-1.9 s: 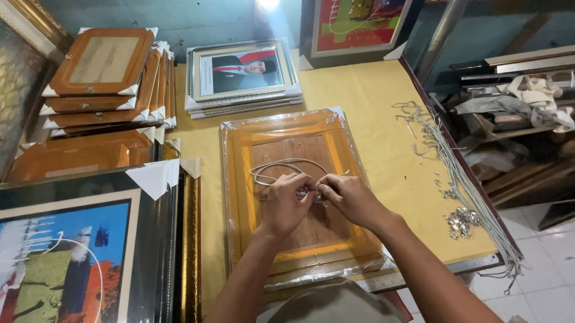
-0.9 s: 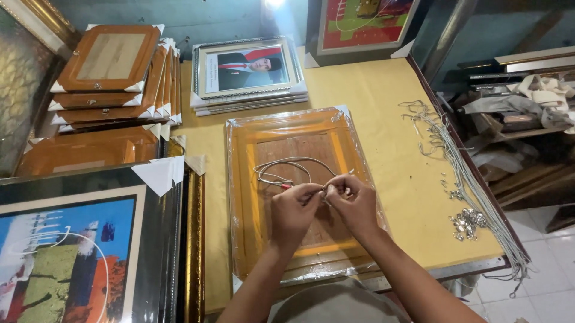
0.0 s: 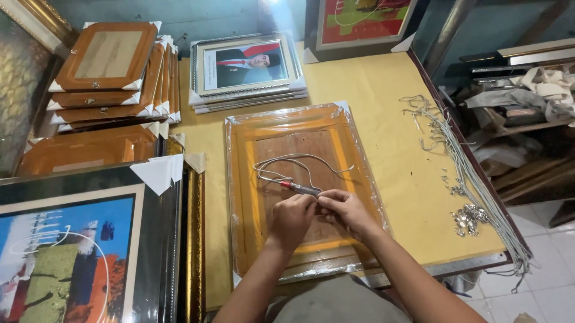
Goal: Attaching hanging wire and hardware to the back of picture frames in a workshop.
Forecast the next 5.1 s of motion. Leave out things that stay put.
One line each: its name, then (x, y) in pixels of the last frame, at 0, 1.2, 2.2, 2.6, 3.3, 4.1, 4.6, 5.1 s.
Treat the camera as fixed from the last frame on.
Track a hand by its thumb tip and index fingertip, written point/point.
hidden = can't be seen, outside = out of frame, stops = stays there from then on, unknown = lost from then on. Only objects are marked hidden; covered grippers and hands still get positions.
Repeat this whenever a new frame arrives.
small metal ring hanger: (317, 199) (308, 208) (317, 199) (320, 194) (391, 208) (502, 209) hidden hidden
left hand: (315, 202)/(315, 204) (305, 213)/(306, 210) (314, 201)/(314, 194) (321, 200)/(318, 190) (386, 209)/(390, 198) (435, 216)/(431, 195) (317, 220)/(318, 216) (311, 218)/(314, 217)
right hand: (319, 201)/(317, 197) (326, 217)/(328, 217) (319, 196)/(317, 205) (322, 195)/(321, 205) (385, 213)/(385, 214) (509, 208)/(499, 210) (375, 198)/(370, 199) (325, 216)/(324, 217)

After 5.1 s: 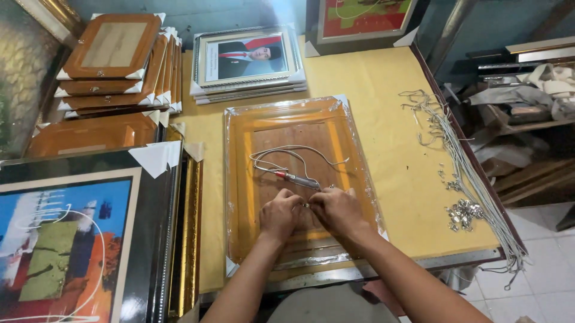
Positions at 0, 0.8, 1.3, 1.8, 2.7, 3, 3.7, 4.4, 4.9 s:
small metal ring hanger: (305, 205) (311, 194) (309, 185) (306, 183) (310, 180) (330, 183) (454, 207) hidden hidden
small metal ring hanger: (332, 187) (332, 187) (332, 187) (332, 187) (332, 187) (332, 187) (332, 187) (331, 184) (306, 204)
left hand: (300, 206)/(303, 206) (303, 199)/(305, 192) (299, 189)/(301, 183) (298, 184)/(300, 178) (298, 179)/(301, 160) (325, 186)/(330, 164) (445, 219)/(438, 186) (348, 182)/(347, 198) (319, 199)/(318, 215)
right hand: (313, 204)/(312, 205) (309, 186)/(312, 195) (310, 179)/(306, 189) (303, 180)/(292, 182) (309, 182)/(310, 176) (333, 185)/(335, 182) (467, 206)/(467, 206) (422, 175)/(416, 175) (334, 181)/(336, 181)

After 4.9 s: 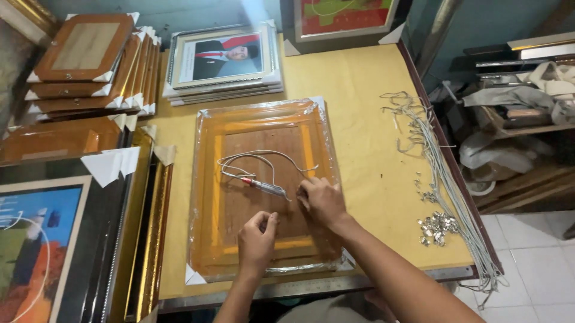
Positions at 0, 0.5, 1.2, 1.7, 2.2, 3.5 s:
small metal ring hanger: (272, 215) (247, 203) (241, 197) (241, 198) (247, 200) (243, 209)
left hand: (275, 215)/(273, 232) (249, 209)/(251, 205) (245, 202)/(249, 194) (242, 200)/(245, 193) (249, 199)/(255, 193) (248, 211)/(250, 208)
right hand: (299, 193)/(303, 193) (258, 203)/(258, 197) (255, 201)/(254, 186) (261, 199)/(256, 184) (262, 201)/(255, 189) (266, 212)/(261, 201)

